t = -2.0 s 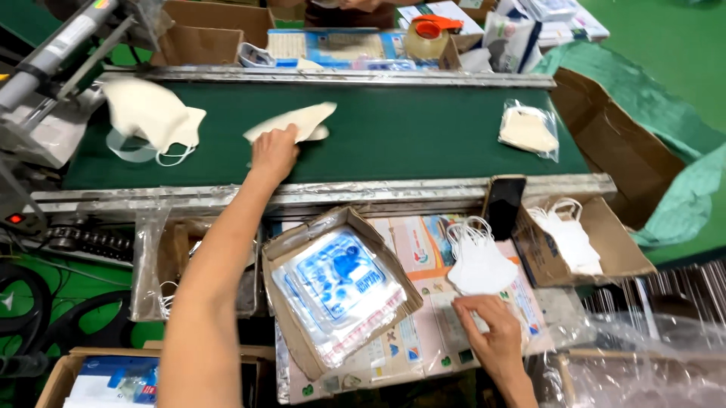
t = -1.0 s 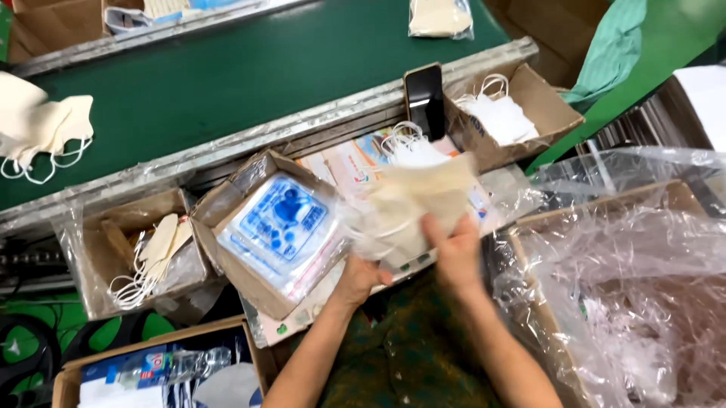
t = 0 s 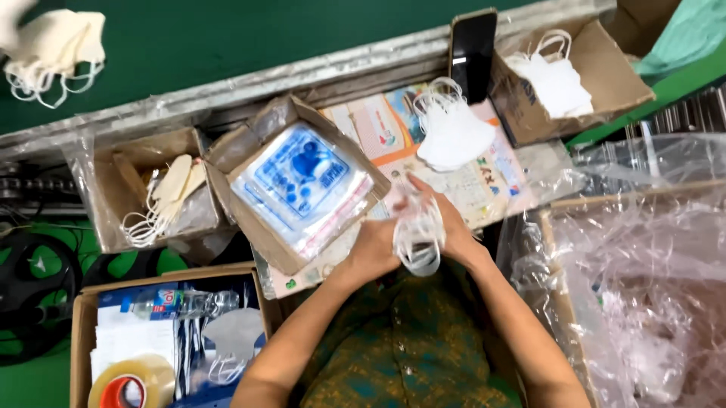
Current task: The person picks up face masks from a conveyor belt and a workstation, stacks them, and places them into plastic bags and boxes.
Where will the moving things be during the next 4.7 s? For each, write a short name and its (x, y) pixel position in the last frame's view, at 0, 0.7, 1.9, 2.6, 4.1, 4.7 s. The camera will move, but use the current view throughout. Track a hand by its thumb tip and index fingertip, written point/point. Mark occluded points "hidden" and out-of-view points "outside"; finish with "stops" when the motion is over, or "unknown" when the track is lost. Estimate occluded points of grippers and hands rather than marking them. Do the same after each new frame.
stack of cream face masks: (417, 232) (424, 192) (434, 214) (429, 252) (459, 242) (472, 284)
clear plastic bag with blue print: (302, 184) (299, 169) (398, 218) (429, 247) (460, 236) (473, 278)
left hand: (416, 249)/(421, 223) (328, 169)/(327, 169) (406, 230)/(396, 146) (432, 241)/(443, 215) (456, 228)/(456, 176) (426, 224)/(440, 224)
right hand: (410, 222)/(407, 178) (414, 216)/(419, 200) (456, 219)/(454, 209) (445, 243)/(446, 233) (580, 237)/(595, 195) (546, 258)/(529, 250)

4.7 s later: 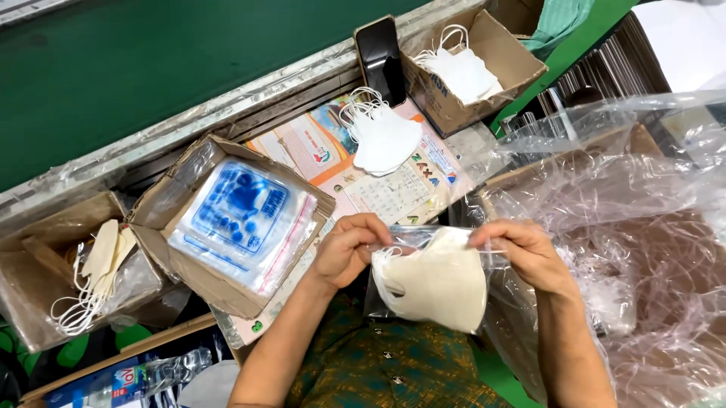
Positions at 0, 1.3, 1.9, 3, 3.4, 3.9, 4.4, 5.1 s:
stack of cream face masks: (433, 283) outside stops
clear plastic bag with blue print: (431, 278) (388, 1) stops
stack of cream face masks: hidden hidden hidden hidden hidden (40, 91) (106, 60) (388, 181)
left hand: (374, 237)/(387, 235) (476, 229)/(492, 206) (508, 265)/(519, 260) (615, 222)/(631, 211) (566, 120)/(571, 112) (179, 77)/(88, 5) (120, 93)/(111, 81) (318, 231)/(313, 201)
right hand: (489, 243)/(473, 239) (472, 227)/(462, 209) (454, 263)/(444, 237) (423, 333)/(423, 315) (428, 318)/(428, 306) (364, 293)/(386, 290) (353, 273)/(361, 255) (405, 186)/(411, 158)

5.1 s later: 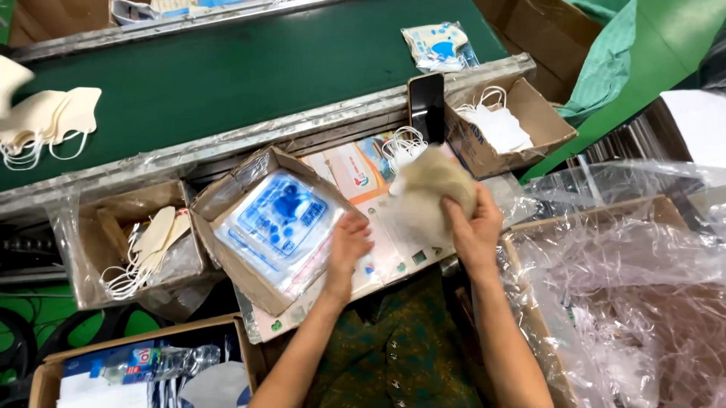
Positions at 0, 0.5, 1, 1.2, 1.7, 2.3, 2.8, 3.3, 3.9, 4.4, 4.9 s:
stack of cream face masks: (433, 195) (394, 240) (388, 246) (401, 273) (409, 231) (387, 225) (390, 252) (413, 250) (400, 263) (411, 277) (420, 299)
clear plastic bag with blue print: (279, 223) (279, 223) (279, 223) (279, 223) (282, 222) (326, 252) (370, 241) (405, 253) (397, 262) (409, 265) (417, 288)
left hand: (359, 236)/(354, 211) (382, 253)/(381, 224) (394, 262)/(385, 232) (398, 284)/(412, 258) (312, 226)/(312, 228) (331, 218)/(328, 213) (380, 244)/(378, 217) (406, 260)/(421, 240) (394, 284)/(405, 244) (406, 265)/(414, 227) (419, 281)/(421, 226)
right hand: (445, 204)/(452, 181) (412, 241)/(446, 191) (390, 253)/(389, 214) (389, 260)/(392, 210) (398, 250)/(403, 226) (377, 239)/(379, 223) (399, 238)/(391, 219) (427, 263)/(425, 252) (417, 269)/(413, 257) (438, 238)/(434, 220) (430, 227)/(431, 221)

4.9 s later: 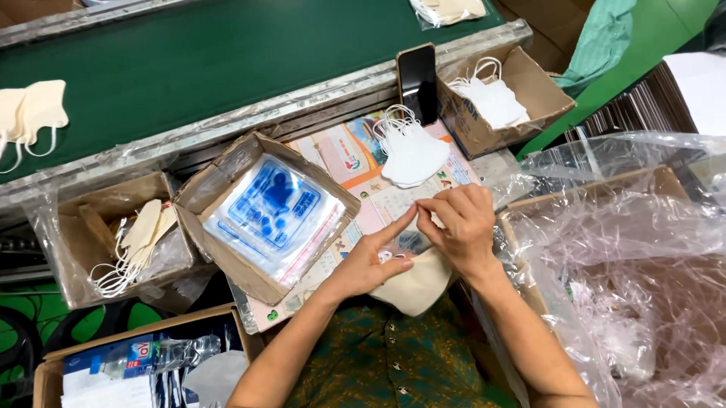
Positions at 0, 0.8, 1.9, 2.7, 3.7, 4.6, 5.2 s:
stack of cream face masks: (414, 280) (422, 251) (414, 240) (483, 7) stops
clear plastic bag with blue print: (412, 269) (422, 237) (410, 235) (486, 7) stops
stack of cream face masks: (29, 113) (29, 113) (29, 113) (29, 113) (149, 77) (384, 204) (402, 250)
left hand: (412, 263)/(414, 206) (412, 240)/(400, 190) (368, 203)/(360, 199) (166, 90)/(129, 60) (157, 86)/(148, 65) (381, 237)/(367, 220) (408, 268)/(395, 228)
right hand: (424, 207)/(424, 200) (620, 261)/(628, 239) (449, 207)/(466, 205) (414, 154)/(407, 149) (420, 186)/(414, 179) (404, 232)/(415, 201) (402, 266)/(398, 228)

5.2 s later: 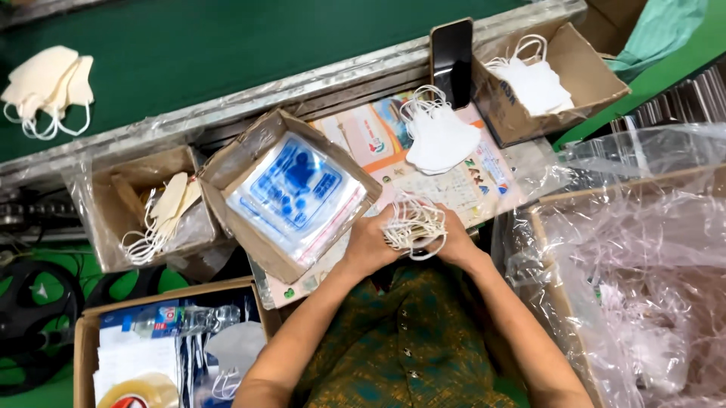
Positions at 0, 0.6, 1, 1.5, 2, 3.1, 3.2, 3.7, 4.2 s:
stack of cream face masks: (413, 226) (408, 205) (414, 213) (378, 182) (430, 193) (435, 252) (433, 254) (440, 227) (451, 241)
clear plastic bag with blue print: (295, 190) (289, 187) (295, 185) (344, 191) (384, 205) (432, 240) (432, 243) (438, 219) (448, 235)
left hand: (415, 243)/(405, 202) (347, 198)/(341, 188) (313, 179)/(312, 178) (340, 196)/(324, 166) (397, 223)/(383, 148) (428, 218)/(427, 169) (429, 223)/(430, 174) (424, 209)/(419, 164) (435, 217)/(441, 177)
right hand: (411, 241)/(410, 204) (397, 224)/(402, 199) (401, 228)/(408, 200) (369, 200)/(375, 171) (439, 212)/(448, 195) (437, 185)/(429, 168) (438, 182)/(436, 169) (669, 296)/(667, 275) (502, 224)/(491, 198)

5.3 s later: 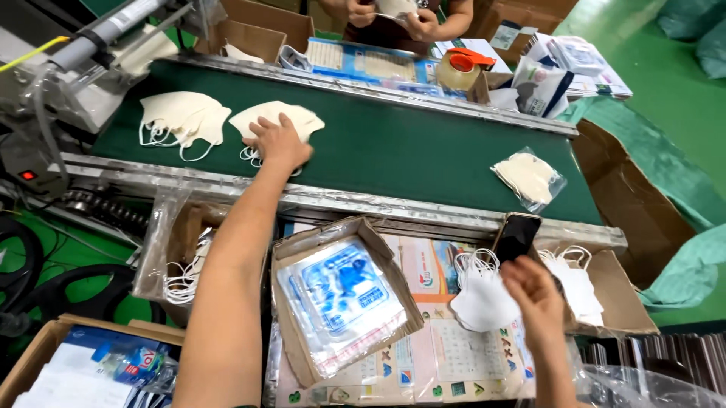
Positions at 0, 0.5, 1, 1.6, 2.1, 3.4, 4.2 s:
stack of cream face masks: (278, 124) (497, 334) outside outside outside outside outside
clear plastic bag with blue print: (340, 298) (340, 298) (340, 298) (340, 298) (340, 298) (448, 368) (469, 392)
left hand: (305, 148)/(279, 113) (429, 295)/(440, 277) (468, 400)/(460, 322) (466, 399)/(455, 323) (445, 407)/(461, 359) (457, 379)/(466, 343) outside/(492, 382)
right hand: (511, 280)/(523, 257) (453, 319)/(484, 274) (461, 393)/(488, 354) (459, 386)/(469, 353) (435, 393)/(451, 345) (483, 377)/(488, 355) outside/(495, 394)

